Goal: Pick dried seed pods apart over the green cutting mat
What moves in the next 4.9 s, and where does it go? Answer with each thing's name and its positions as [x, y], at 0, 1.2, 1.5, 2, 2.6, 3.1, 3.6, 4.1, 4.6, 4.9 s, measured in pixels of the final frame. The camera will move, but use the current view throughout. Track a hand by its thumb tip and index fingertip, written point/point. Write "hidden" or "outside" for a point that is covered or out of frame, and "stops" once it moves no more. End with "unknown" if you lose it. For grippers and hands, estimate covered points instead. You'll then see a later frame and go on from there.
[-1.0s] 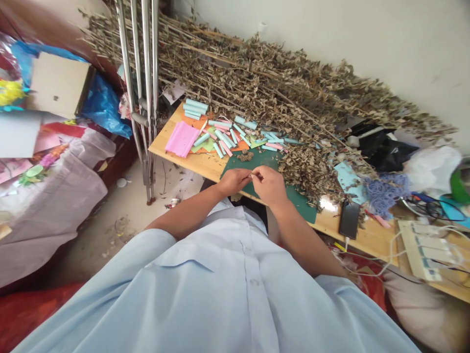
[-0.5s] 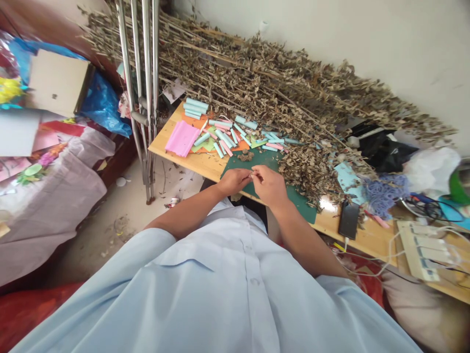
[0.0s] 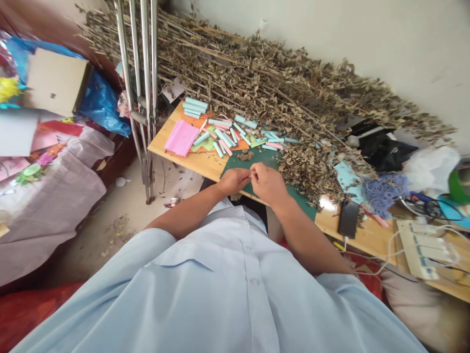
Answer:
right hand: [255, 175]/[251, 172] [253, 176]/[252, 177] [252, 176]/[250, 174] [253, 177]/[252, 177] [254, 175]/[252, 176] [257, 176]/[254, 171] [254, 180]/[250, 179] [258, 176]/[252, 173] [255, 175]/[250, 172] [268, 169]/[265, 165]

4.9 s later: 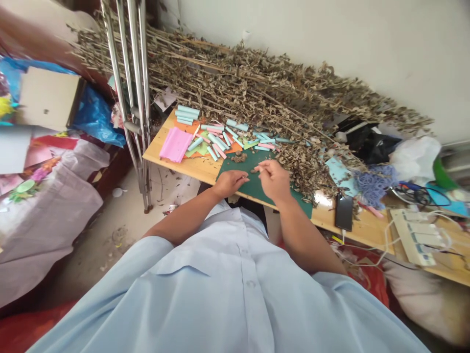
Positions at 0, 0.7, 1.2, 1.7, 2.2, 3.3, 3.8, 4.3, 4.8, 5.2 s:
right hand: [261, 169]/[258, 165] [263, 172]/[262, 165] [251, 178]/[248, 176] [249, 177]/[246, 179] [248, 176]/[246, 178] [250, 177]/[246, 179] [250, 174]/[244, 172] [248, 175]/[245, 173] [247, 174]/[242, 172] [251, 174]/[247, 168]

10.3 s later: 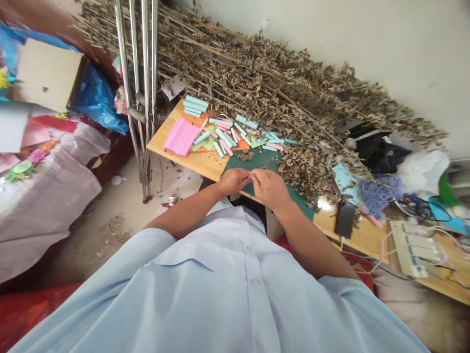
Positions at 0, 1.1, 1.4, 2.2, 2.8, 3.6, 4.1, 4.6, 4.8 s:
right hand: [255, 178]/[251, 178] [271, 176]/[268, 172] [265, 173]/[263, 169] [266, 171]/[263, 168] [256, 178]/[252, 172] [258, 181]/[250, 181] [256, 181]/[253, 182] [257, 175]/[253, 173] [254, 175]/[252, 171]

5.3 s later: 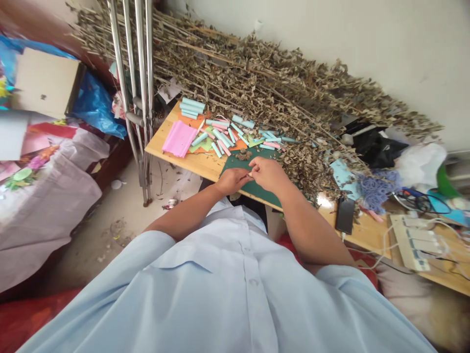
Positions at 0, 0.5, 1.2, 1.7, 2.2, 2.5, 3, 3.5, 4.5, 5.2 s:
small pink paper tube: [249, 176] [249, 175] [249, 176] [251, 175] [263, 172] [266, 176] [263, 179] [263, 182] [250, 173] [249, 173]
left hand: [253, 179]/[249, 180] [252, 178]/[248, 180] [252, 178]/[252, 177] [251, 181]/[250, 173] [251, 183]/[252, 171] [252, 183]/[252, 171] [264, 181]/[267, 178] [264, 182]/[267, 182] [248, 175]/[253, 173] [252, 175]/[252, 173]
right hand: [253, 174]/[249, 168] [254, 178]/[248, 176] [260, 175]/[255, 169] [254, 175]/[252, 171] [270, 171]/[270, 171] [268, 173]/[269, 172] [263, 176]/[262, 175] [262, 177]/[262, 177] [250, 174]/[249, 167] [270, 167]/[268, 166]

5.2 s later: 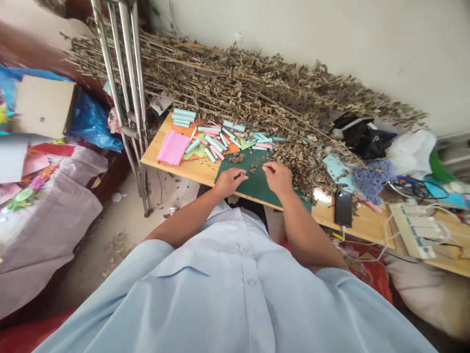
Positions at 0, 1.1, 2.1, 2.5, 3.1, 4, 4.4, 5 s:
right hand: [264, 168]/[261, 167] [255, 172]/[253, 172] [248, 175]/[246, 176] [249, 175]/[246, 174] [245, 174]/[242, 171] [247, 176]/[245, 175] [246, 175]/[243, 173] [264, 171]/[260, 167]

